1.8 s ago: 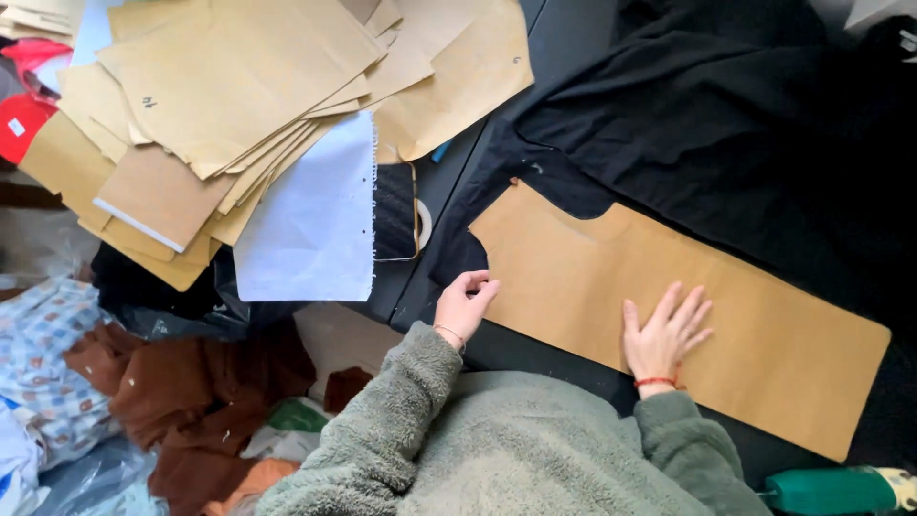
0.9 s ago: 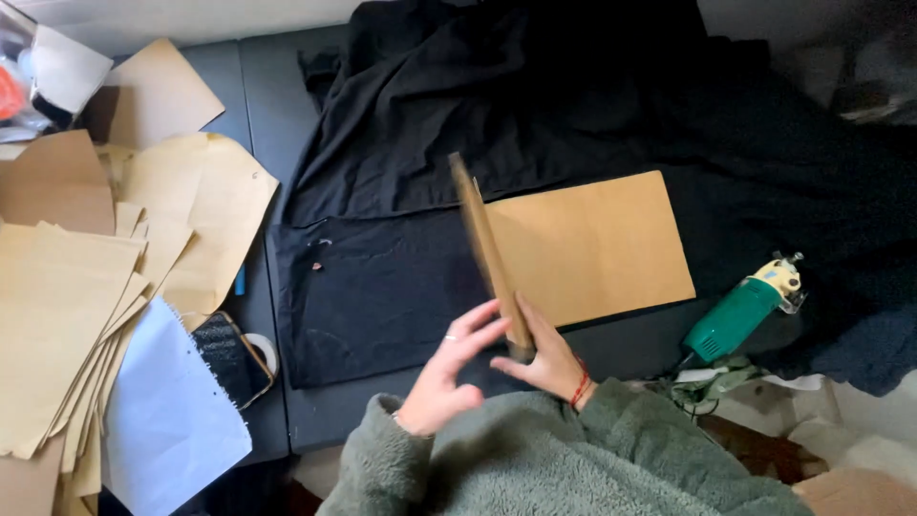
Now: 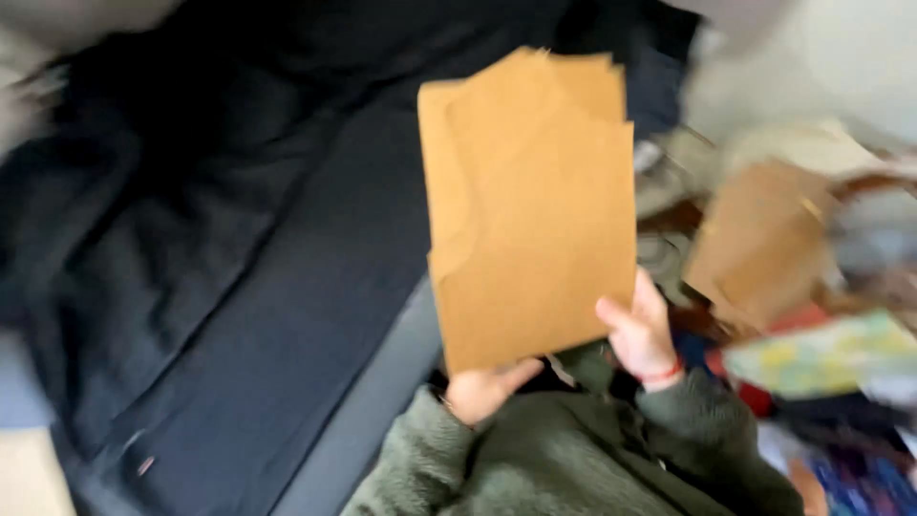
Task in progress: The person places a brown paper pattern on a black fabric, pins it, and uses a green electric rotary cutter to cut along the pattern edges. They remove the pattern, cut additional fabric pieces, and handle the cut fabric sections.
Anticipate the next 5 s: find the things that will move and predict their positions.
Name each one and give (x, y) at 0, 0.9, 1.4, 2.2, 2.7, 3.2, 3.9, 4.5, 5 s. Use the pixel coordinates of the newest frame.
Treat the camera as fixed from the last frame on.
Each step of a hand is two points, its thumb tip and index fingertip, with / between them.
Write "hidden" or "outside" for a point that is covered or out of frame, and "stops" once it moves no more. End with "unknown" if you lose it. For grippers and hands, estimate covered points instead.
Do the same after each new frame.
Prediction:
brown paper pattern: (530, 212) outside outside outside outside hidden hidden hidden hidden
green electric rotary cutter: (639, 158) (639, 158) (695, 206) (705, 301) (678, 277) (665, 261) (647, 242) (624, 222) (608, 206)
left hand: (528, 365)/(524, 331) (640, 346)/(640, 328) (616, 322)/(611, 303) (614, 296)/(613, 266) (618, 286)/(612, 258) (619, 285)/(614, 264) (616, 283)/(611, 264) (613, 283)/(608, 262) (605, 275)/(604, 263)
right hand: (607, 305)/(612, 258) (706, 304)/(710, 287) (663, 209)/(734, 165) (702, 321)/(692, 298) (676, 295)/(676, 278) (664, 280)/(662, 264) (645, 260)/(646, 248) (623, 238)/(624, 229) (605, 223)/(605, 212)

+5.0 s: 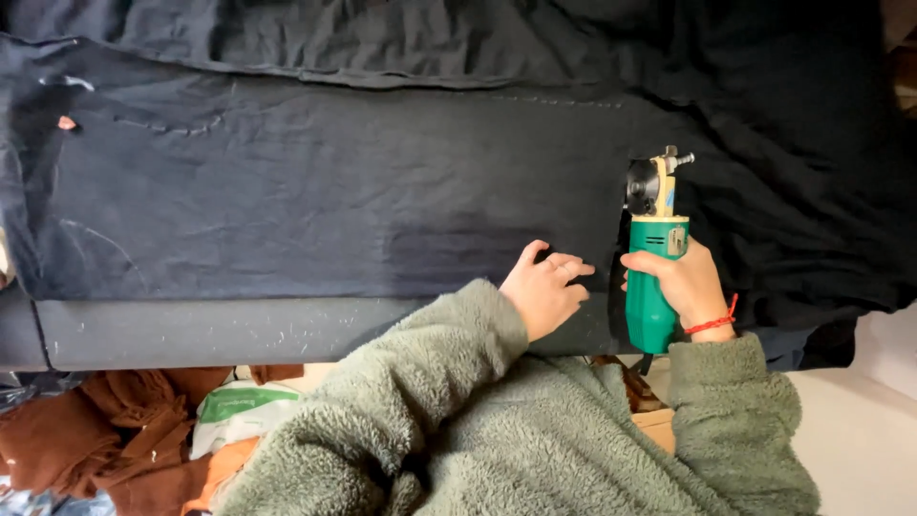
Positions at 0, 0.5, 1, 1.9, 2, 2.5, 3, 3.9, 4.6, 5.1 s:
green electric rotary cutter: (656, 249) (667, 232) (673, 207) (721, 148) (717, 139) (679, 111) (633, 98) (547, 90) (500, 81) (588, 81)
left hand: (573, 302)/(583, 291) (596, 193)/(614, 139) (598, 195)/(616, 141) (586, 191)/(606, 152) (583, 189)/(605, 153) (581, 186)/(599, 150) (576, 189)/(596, 148) (568, 186)/(585, 144) (571, 183)/(588, 144) (498, 163)/(503, 151)
right hand: (628, 259)/(637, 249) (639, 244)/(649, 233) (643, 220)/(653, 207) (717, 186)/(710, 134) (719, 179)/(712, 127) (685, 152)/(670, 104) (650, 138)/(636, 94) (564, 128)/(544, 86) (521, 118)/(506, 81) (599, 123)/(600, 70)

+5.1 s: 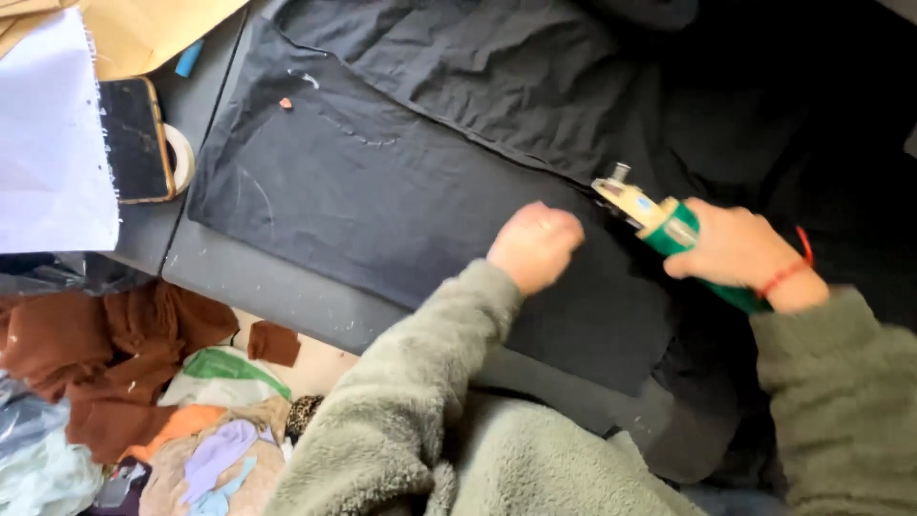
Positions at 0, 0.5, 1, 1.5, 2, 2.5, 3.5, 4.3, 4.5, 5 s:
green electric rotary cutter: (671, 232) (704, 421) (795, 282) (696, 197) (667, 190) (648, 180) (626, 173) (586, 153) (578, 150) (590, 152)
left hand: (570, 264)/(577, 255) (585, 223)/(606, 195) (643, 234)/(661, 202) (597, 263)/(631, 239) (541, 193)/(539, 152) (541, 223)/(556, 198) stops
right hand: (670, 269)/(682, 228) (698, 418)/(676, 400) (766, 310)/(767, 270) (710, 231)/(699, 188) (677, 225)/(669, 182) (660, 215)/(649, 174) (638, 206)/(625, 164) (594, 186)/(584, 146) (587, 183)/(577, 141) (595, 185)/(583, 144)

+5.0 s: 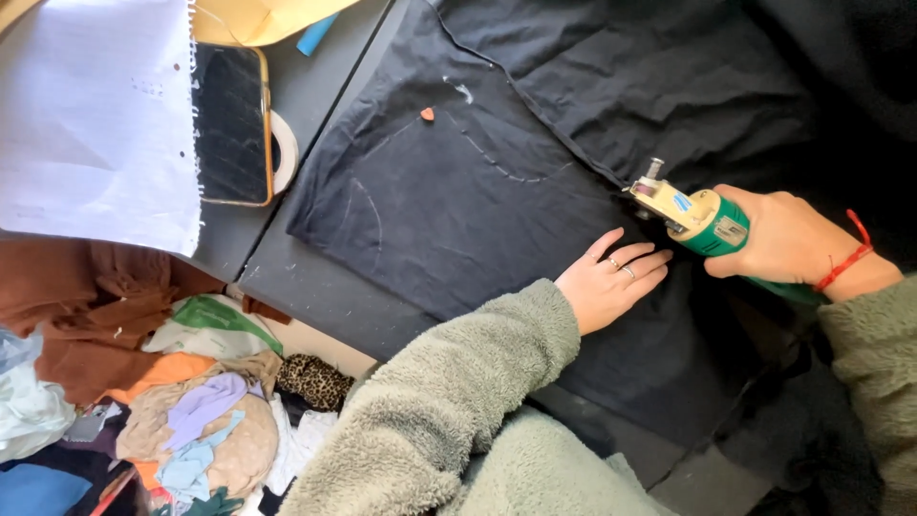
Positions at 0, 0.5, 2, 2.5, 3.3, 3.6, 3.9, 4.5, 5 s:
green electric rotary cutter: (709, 224) (690, 215) (661, 186) (686, 199) (804, 501) outside outside outside outside
left hand: (634, 286)/(661, 268) (637, 286)/(660, 269) (641, 284)/(664, 266) (565, 210)/(575, 194) (715, 378)/(750, 315) outside outside outside outside
right hand: (705, 265)/(702, 210) (687, 257)/(685, 202) (659, 234)/(656, 178) (688, 252)/(687, 194) (753, 504)/(771, 476) outside outside outside outside

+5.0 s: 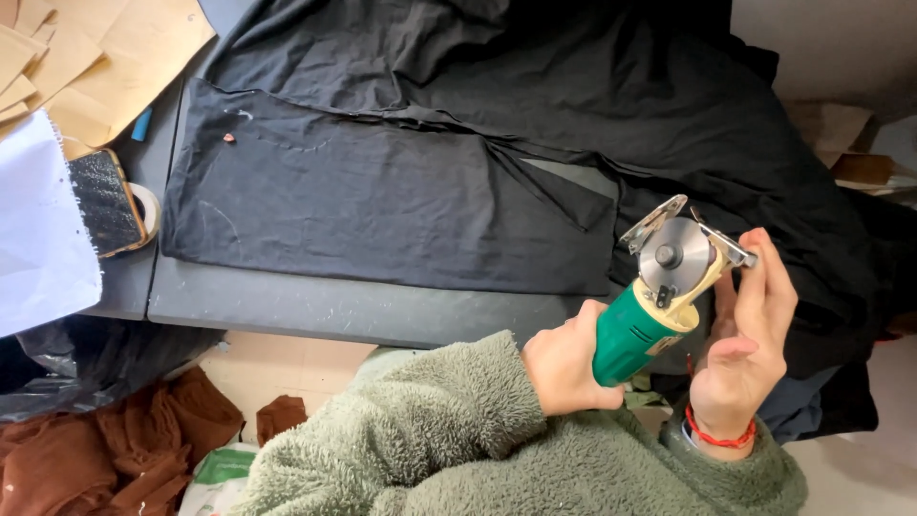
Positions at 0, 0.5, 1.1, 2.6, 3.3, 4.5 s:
green electric rotary cutter: (652, 302) (648, 301) (637, 299) (307, 374) (274, 329) (271, 274)
black fabric: (502, 151) (502, 151) (502, 151) (502, 151) (502, 151) (337, 189)
left hand: (623, 389)/(606, 313) (618, 390)/(603, 314) (609, 389)/(594, 315) (196, 208)/(197, 201) (216, 286)/(223, 278) (177, 256)/(180, 247)
right hand: (752, 339)/(750, 248) (771, 340)/(752, 265) (746, 328)/(738, 259) (282, 388)/(311, 363) (250, 337)/(278, 326) (245, 293)/(277, 271)

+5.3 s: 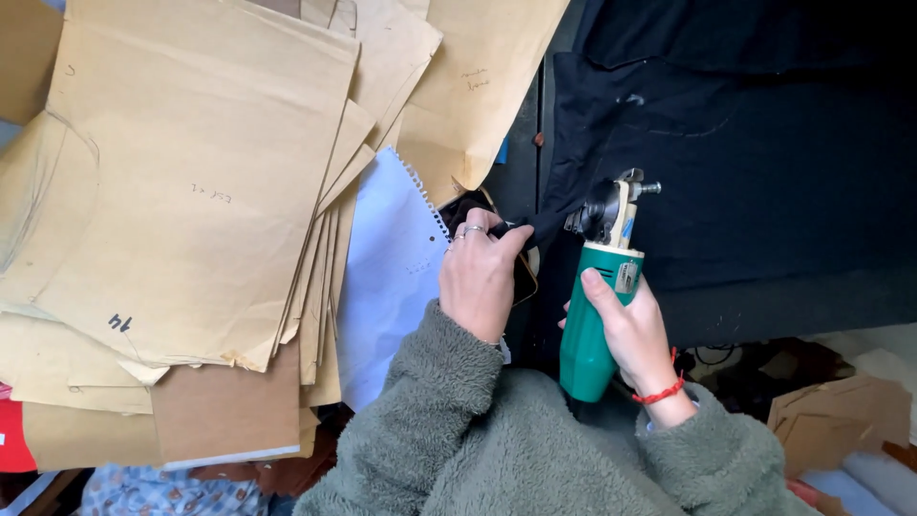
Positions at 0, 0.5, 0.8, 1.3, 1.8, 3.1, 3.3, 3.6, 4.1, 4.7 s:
green electric rotary cutter: (606, 284) (623, 225) (630, 202) (627, 208) (856, 287) (810, 70) (802, 68) (801, 62) (787, 72) (790, 100)
black fabric: (738, 158) (739, 138) (726, 136) (757, 111) (829, 99) stops
left hand: (506, 251)/(526, 227) (483, 241)/(506, 218) (474, 226)/(495, 202) (441, 154)/(461, 128) (709, 312)/(709, 304) (750, 199)/(758, 165) (748, 195)/(758, 160) (748, 193)/(756, 157) (742, 191)/(754, 158) (700, 196)/(690, 171)
right hand: (590, 274)/(589, 269) (612, 209)/(604, 217) (621, 181)/(609, 195) (613, 208)/(610, 204) (828, 308)/(829, 279) (860, 86)/(788, 50) (857, 78)/(790, 50) (852, 79)/(788, 53) (838, 89)/(766, 55) (817, 132)/(778, 94)

